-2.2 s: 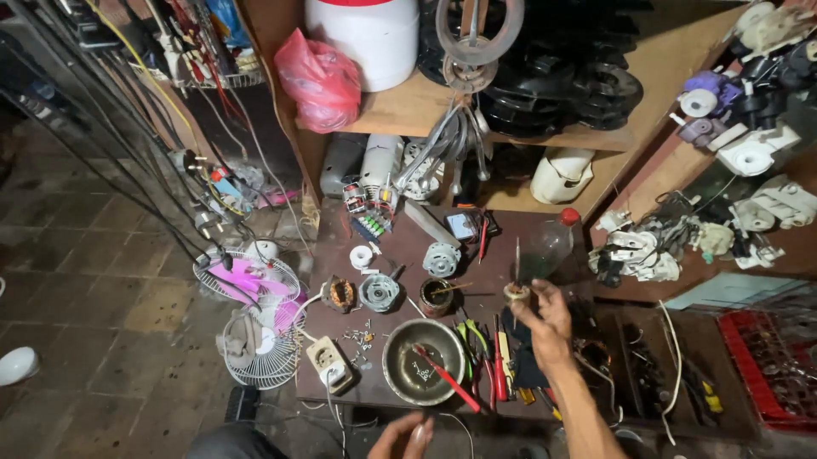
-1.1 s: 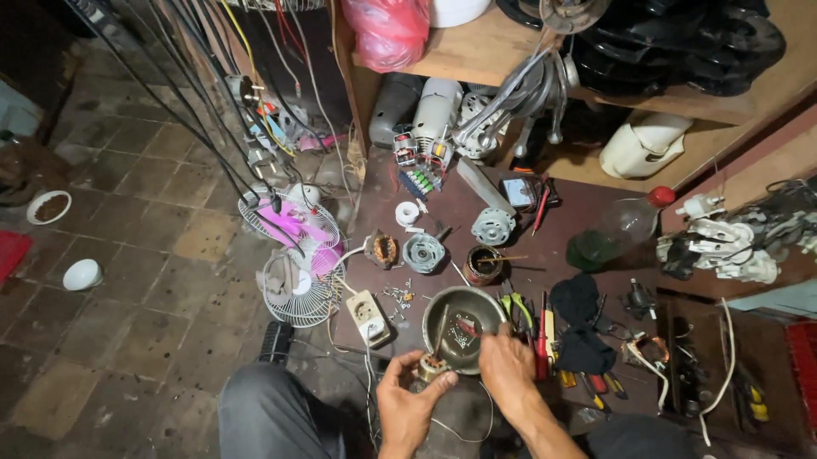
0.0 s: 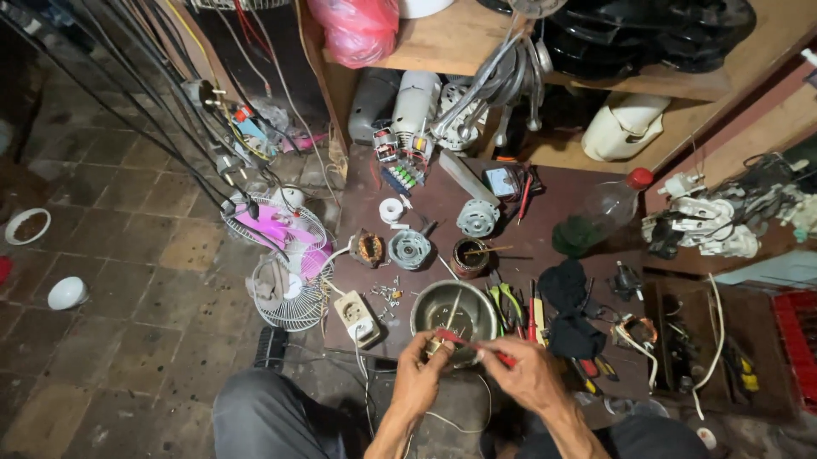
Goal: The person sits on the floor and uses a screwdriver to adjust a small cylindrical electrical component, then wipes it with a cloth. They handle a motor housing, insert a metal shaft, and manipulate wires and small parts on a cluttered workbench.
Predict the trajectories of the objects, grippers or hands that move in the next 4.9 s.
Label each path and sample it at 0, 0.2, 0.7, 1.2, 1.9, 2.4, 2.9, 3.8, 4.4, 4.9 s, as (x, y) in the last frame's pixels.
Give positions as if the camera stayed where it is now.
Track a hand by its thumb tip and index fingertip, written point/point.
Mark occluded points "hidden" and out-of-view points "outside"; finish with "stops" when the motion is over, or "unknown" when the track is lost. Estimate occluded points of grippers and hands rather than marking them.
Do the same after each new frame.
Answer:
small cylindrical motor rotor with shaft: (440, 346) (439, 346) (435, 341) (442, 343) (445, 342) (440, 343) (437, 344) (434, 334) (442, 327) (434, 324)
red toothbrush: (475, 347) (480, 339) (474, 348) (477, 341) (488, 334) (476, 341) (479, 329) (471, 349) (475, 335) (483, 346)
left hand: (449, 345)/(451, 339) (451, 343)/(452, 335) (450, 352)/(437, 332) (440, 357)/(434, 340) (436, 325)/(453, 334) (431, 328)/(452, 339) (426, 343)/(427, 332) (448, 334)/(430, 318) (445, 338)/(430, 317) (426, 328)/(430, 315)
right hand: (482, 356)/(476, 346) (484, 349)/(478, 341) (478, 355)/(472, 349) (481, 351)/(479, 347) (487, 340)/(482, 340) (480, 350)/(474, 347) (487, 343)/(489, 343) (478, 370)/(473, 350) (477, 354)/(475, 336) (488, 351)/(483, 344)

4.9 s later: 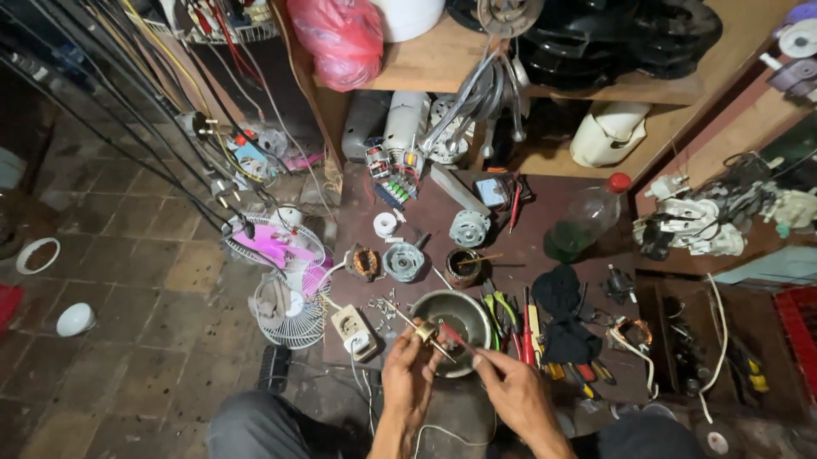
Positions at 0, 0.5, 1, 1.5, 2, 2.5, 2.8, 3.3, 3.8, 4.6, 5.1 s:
small cylindrical motor rotor with shaft: (425, 333) (417, 342) (428, 355) (437, 354) (428, 356) (422, 371) (424, 375) (428, 367) (434, 365) (430, 354) (448, 345)
red toothbrush: (472, 352) (480, 340) (476, 341) (479, 337) (475, 333) (469, 340) (471, 330) (478, 333) stops
black cloth: (563, 317) (563, 317) (563, 317) (563, 317) (563, 317) (563, 317) (563, 317) (563, 317) (563, 317) (561, 306) (547, 335)
left hand: (417, 337)/(421, 324) (431, 347)/(422, 327) (438, 356)/(434, 334) (430, 354)/(439, 338) (441, 364)/(438, 339) (436, 377)/(432, 344) (437, 378)/(435, 346) (447, 376)/(432, 350) (451, 370)/(442, 351) (452, 369)/(418, 329) (442, 345)/(448, 332)
right hand: (477, 357)/(473, 351) (484, 350)/(482, 340) (482, 348)/(477, 340) (477, 347)/(471, 339) (481, 337)/(474, 330) (472, 346)/(470, 338) (475, 338)/(470, 329) (476, 339)/(468, 330) (533, 321)/(536, 314) (559, 328)/(554, 320) (591, 328)/(577, 312)

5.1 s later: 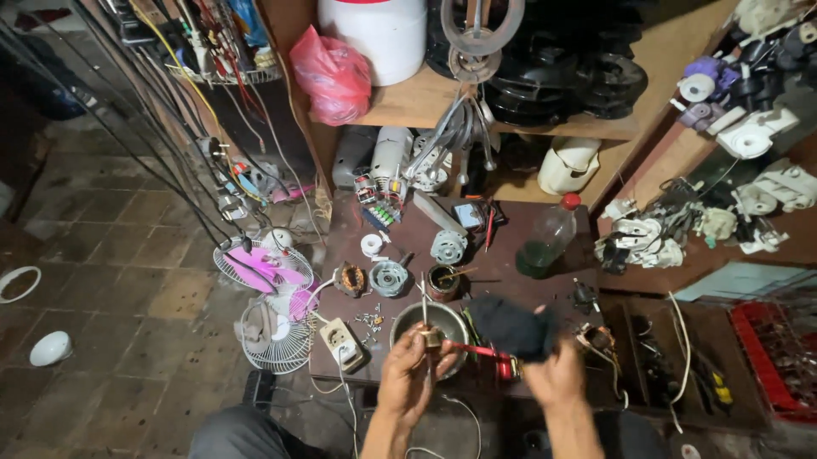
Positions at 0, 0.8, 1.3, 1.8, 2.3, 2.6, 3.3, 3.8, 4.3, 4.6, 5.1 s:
small cylindrical motor rotor with shaft: (428, 338) (438, 376) (432, 402) (425, 409) (414, 415) (407, 422) (400, 418) (416, 425) (392, 416) (406, 440) (440, 446)
black cloth: (514, 328) (450, 393) (436, 427) (413, 444) (407, 438) (413, 439) (413, 442) outside (433, 432) (454, 415) (442, 439)
left hand: (422, 337)/(427, 327) (451, 390)/(434, 360) (427, 410)/(419, 386) (413, 401)/(426, 402) (420, 409)/(422, 404) (405, 406)/(421, 408) (364, 396)/(406, 396) (396, 408)/(425, 412) (421, 418)/(399, 395) (444, 458)/(409, 417) (430, 434)/(446, 422)
right hand: (554, 323)/(542, 310) (462, 398)/(464, 372) (458, 391)/(460, 382) (437, 405)/(442, 397) (416, 430)/(427, 397) (430, 418)/(434, 403) (444, 419)/(434, 440) (426, 440)/(430, 436) (461, 417)/(456, 410) (486, 407)/(483, 389) (457, 414)/(452, 424)

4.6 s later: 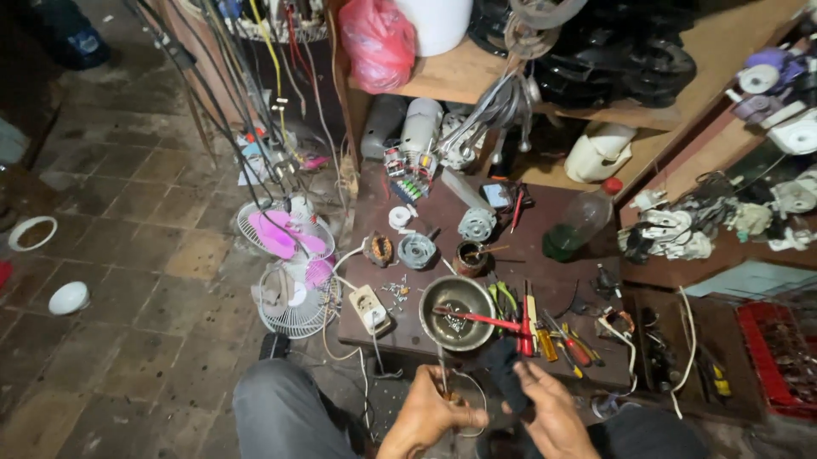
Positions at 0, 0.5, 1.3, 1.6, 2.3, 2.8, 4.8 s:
small cylindrical motor rotor with shaft: (448, 399) (480, 407) (471, 392) (482, 403) (473, 398) (470, 399) hidden
black cloth: (507, 376) (496, 394) (524, 381) (504, 391) (511, 408) (495, 411) hidden
left hand: (488, 417)/(449, 379) (476, 394)/(487, 385) (492, 415)/(447, 360) (500, 424)/(466, 387) (496, 411)/(445, 399) (482, 412)/(462, 388) unknown
right hand: (520, 376)/(515, 360) (495, 379)/(488, 389) (555, 367)/(520, 358) (503, 366)/(492, 375) (511, 383)/(494, 369) (500, 402)/(484, 390) (468, 204)/(521, 203)

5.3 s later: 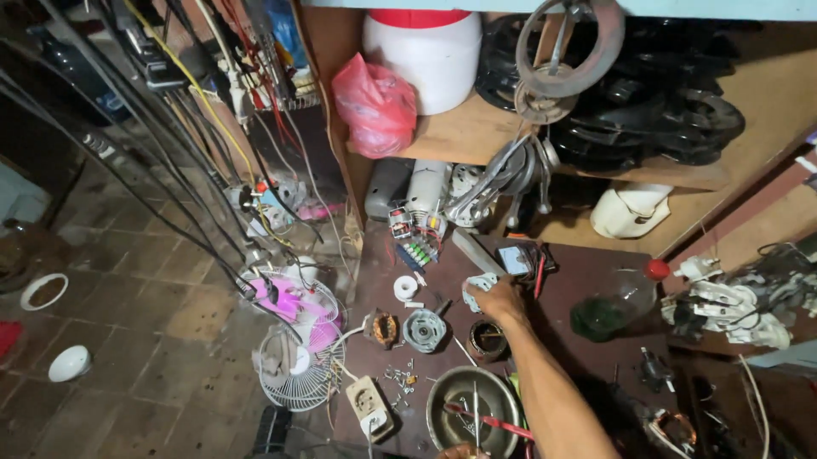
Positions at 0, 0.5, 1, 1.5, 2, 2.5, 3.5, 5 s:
small cylindrical motor rotor with shaft: hidden (493, 455) (548, 347) (548, 371) stops
grey motor end cover: (481, 291) (488, 285) (625, 405) (596, 457) outside outside outside outside
grey motor housing half with shaft: (477, 300) (486, 295) (626, 380) (629, 449) outside outside outside outside
right hand: (463, 282)/(514, 273) (484, 285)/(506, 274) (618, 420)/(644, 370) (571, 454)/(633, 452) outside outside outside outside

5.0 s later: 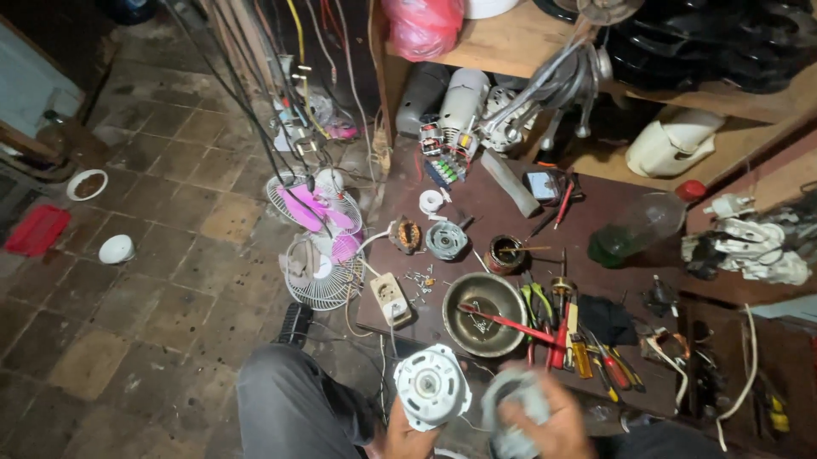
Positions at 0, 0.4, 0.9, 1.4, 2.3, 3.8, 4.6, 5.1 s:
red toothbrush: (509, 324) (509, 324) (509, 324) (499, 319) (505, 329) (516, 307) stops
grey motor end cover: (513, 405) (596, 290) (602, 295) stops
grey motor housing half with shaft: (430, 385) (436, 372) (443, 367) (450, 361) (474, 313) (511, 348) (514, 358) (509, 358)
left hand: (435, 394)/(412, 357) (452, 388)/(448, 366) (449, 376)/(442, 351) (462, 379)/(453, 343) (501, 317)/(474, 316) (522, 374)/(510, 334) (521, 389)/(511, 333) (498, 386)/(514, 357)
right hand: (503, 406)/(508, 369) (596, 290)/(623, 293) (548, 316)/(563, 293) (505, 331)/(496, 317) (517, 346)/(509, 330) (533, 375)/(518, 315) (527, 394)/(526, 332) (517, 384)/(526, 332)

